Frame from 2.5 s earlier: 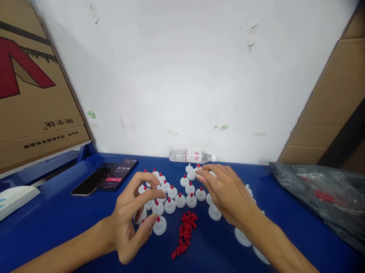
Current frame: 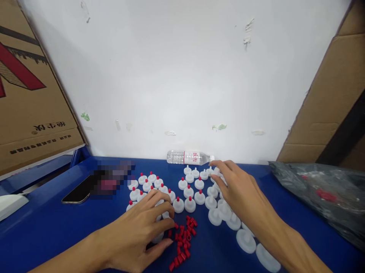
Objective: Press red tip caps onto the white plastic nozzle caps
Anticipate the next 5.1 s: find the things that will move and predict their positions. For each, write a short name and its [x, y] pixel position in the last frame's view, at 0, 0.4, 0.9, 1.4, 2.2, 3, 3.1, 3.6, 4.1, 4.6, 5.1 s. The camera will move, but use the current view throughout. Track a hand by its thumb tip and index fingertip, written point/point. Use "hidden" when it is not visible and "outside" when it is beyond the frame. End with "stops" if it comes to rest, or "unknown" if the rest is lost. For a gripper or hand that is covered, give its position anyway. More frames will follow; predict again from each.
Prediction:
white plastic nozzle cap: [217, 174] [212, 177] [191, 191] [181, 208] [177, 216] [173, 221] [173, 223] [169, 228] [174, 238] [169, 238] [163, 237]
small red tip cap: hidden [174, 230] hidden hidden [167, 210] [166, 219] [166, 220] [165, 226] hidden hidden hidden
left hand: [170, 238]/[175, 234] [171, 231]/[172, 237] [168, 213]/[180, 213] [168, 207]/[171, 207] [167, 212]/[171, 213] [163, 221]/[172, 214] [162, 223]/[169, 218] [165, 218]/[169, 225] [167, 233]/[179, 237] [164, 232]/[169, 240] [164, 227]/[163, 236]
right hand: [215, 173]/[210, 165] [211, 175]/[202, 160] [194, 194]/[181, 183] [176, 217]/[176, 205] [172, 229]/[176, 218] [170, 232]/[175, 221] [167, 239]/[172, 219] [174, 233]/[176, 221] [196, 201]/[184, 198] [203, 194]/[195, 199] [208, 188]/[201, 190]

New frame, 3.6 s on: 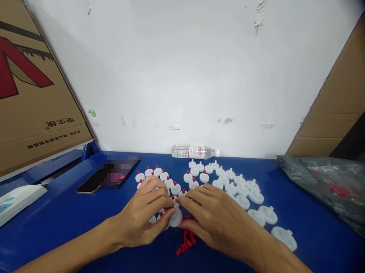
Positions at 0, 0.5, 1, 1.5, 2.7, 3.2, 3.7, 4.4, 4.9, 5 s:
white plastic nozzle cap: [176, 217] [180, 225] [175, 226] [169, 224] [170, 217] stops
white plastic nozzle cap: hidden hidden hidden hidden [206, 178] [199, 186] [189, 198] [185, 205] [183, 207] [181, 209]
small red tip cap: hidden hidden hidden hidden [183, 225] hidden hidden hidden [173, 205] [171, 206]
left hand: [171, 207]/[175, 214] [173, 221]/[185, 226] [170, 220]/[176, 228] [170, 216]/[170, 224] [178, 224]/[183, 225] [176, 216]/[185, 219] [166, 202]/[182, 200] [172, 203]/[175, 201] [172, 207]/[176, 208] [170, 210]/[173, 213]
right hand: [180, 222]/[182, 211] [201, 193]/[190, 189] [208, 187]/[201, 191] [213, 181]/[206, 183] [212, 181]/[212, 185] [199, 192]/[194, 189] [192, 203]/[184, 197] [183, 210]/[179, 200] [181, 214]/[179, 204] [180, 216]/[177, 205]

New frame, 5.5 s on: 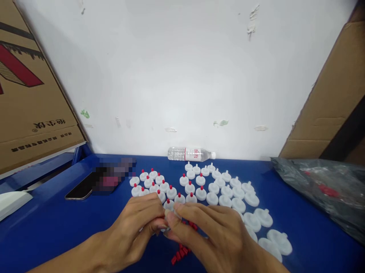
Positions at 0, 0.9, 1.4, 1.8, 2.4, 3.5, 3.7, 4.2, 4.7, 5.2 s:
white plastic nozzle cap: [172, 218] [214, 180] [203, 189] [203, 207] [202, 210] stops
white plastic nozzle cap: [219, 215] [219, 215] [219, 215] [219, 215] [219, 215] [211, 201] [210, 201] [212, 179] [187, 203] [178, 205]
small red tip cap: [185, 195] [207, 174] [197, 186] [200, 201] [203, 204] stops
small red tip cap: hidden hidden hidden hidden [178, 234] [173, 218] hidden hidden hidden hidden
left hand: [162, 218]/[164, 231] [159, 216]/[176, 212] [167, 221]/[180, 225] [169, 222]/[182, 226] [174, 233]/[179, 235] [169, 217]/[177, 221] [168, 217]/[176, 221] [171, 215]/[173, 221] [167, 212]/[176, 208] [164, 209]/[170, 203]
right hand: [176, 225]/[168, 219] [208, 175]/[208, 176] [200, 188]/[199, 192] [203, 203]/[206, 210] [220, 215]/[220, 210] [212, 199]/[205, 195] [219, 205]/[209, 198] [211, 188]/[209, 179] [192, 207]/[180, 200] [180, 213]/[173, 199]

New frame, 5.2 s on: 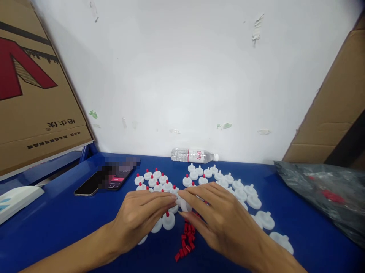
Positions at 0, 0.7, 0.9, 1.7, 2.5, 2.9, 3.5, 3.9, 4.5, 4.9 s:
white plastic nozzle cap: [185, 202] [185, 201] [184, 201] [185, 199] [185, 218] [178, 215] stops
white plastic nozzle cap: hidden hidden hidden hidden hidden hidden hidden hidden [224, 184] [223, 177]
small red tip cap: hidden [176, 201] [172, 199] [169, 200] [176, 217] [171, 219] [173, 213] [175, 212] stops
left hand: [170, 206]/[176, 201] [169, 204]/[176, 199] [171, 204]/[178, 196] [168, 201]/[177, 201] [175, 217]/[180, 220] [172, 216]/[171, 225] [172, 213]/[176, 216] [173, 220]/[186, 215] [172, 225]/[189, 221] [177, 226]/[183, 230]
right hand: [186, 210]/[179, 197] [184, 208]/[179, 191] [184, 209]/[177, 192] [187, 205]/[178, 190] [200, 189]/[198, 194] [202, 186]/[198, 190] [226, 166]/[225, 171] [229, 173]/[227, 178] [223, 182]/[226, 195] [219, 171]/[218, 174]

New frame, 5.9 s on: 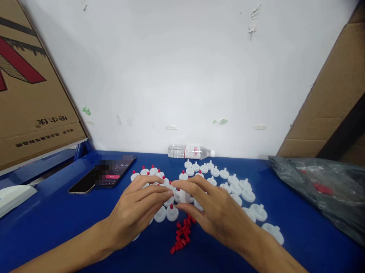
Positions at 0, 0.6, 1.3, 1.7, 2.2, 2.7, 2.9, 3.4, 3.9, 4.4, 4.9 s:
white plastic nozzle cap: [184, 195] [182, 193] [176, 206] [185, 193] [188, 195] [177, 210] stops
white plastic nozzle cap: [209, 191] [209, 191] [209, 191] [209, 191] [209, 191] [209, 191] [209, 191] [209, 191] [209, 190] [207, 172] [186, 193]
small red tip cap: hidden hidden [167, 203] [178, 196] [184, 191] [176, 205] stops
left hand: [165, 197]/[173, 194] [162, 196]/[174, 193] [162, 201]/[169, 208] [167, 200]/[176, 196] [173, 215]/[176, 212] [169, 201]/[173, 198] [166, 197]/[176, 193] [174, 218]/[182, 217] [178, 226]/[182, 228] [170, 208]/[178, 211] [168, 201]/[176, 201]
right hand: [180, 205]/[172, 185] [180, 201]/[173, 182] [174, 213]/[164, 201] [186, 195]/[181, 197] [186, 190]/[185, 194] [178, 206]/[179, 209] [194, 181]/[192, 183] [217, 177]/[222, 184] [216, 187]/[217, 188] [212, 175]/[209, 178] [190, 196]/[180, 199]

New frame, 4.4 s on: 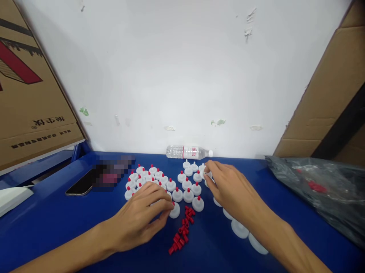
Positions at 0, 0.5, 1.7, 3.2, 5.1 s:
white plastic nozzle cap: [204, 172] [184, 193] [175, 204] [173, 207] [164, 221]
left hand: [168, 208]/[176, 211] [166, 201]/[174, 201] [168, 212]/[168, 207] [161, 204]/[165, 208] [167, 223]/[186, 232]
right hand: [210, 175]/[207, 178] [188, 196]/[178, 199] [180, 205]/[171, 205] [175, 217]/[174, 225] unknown

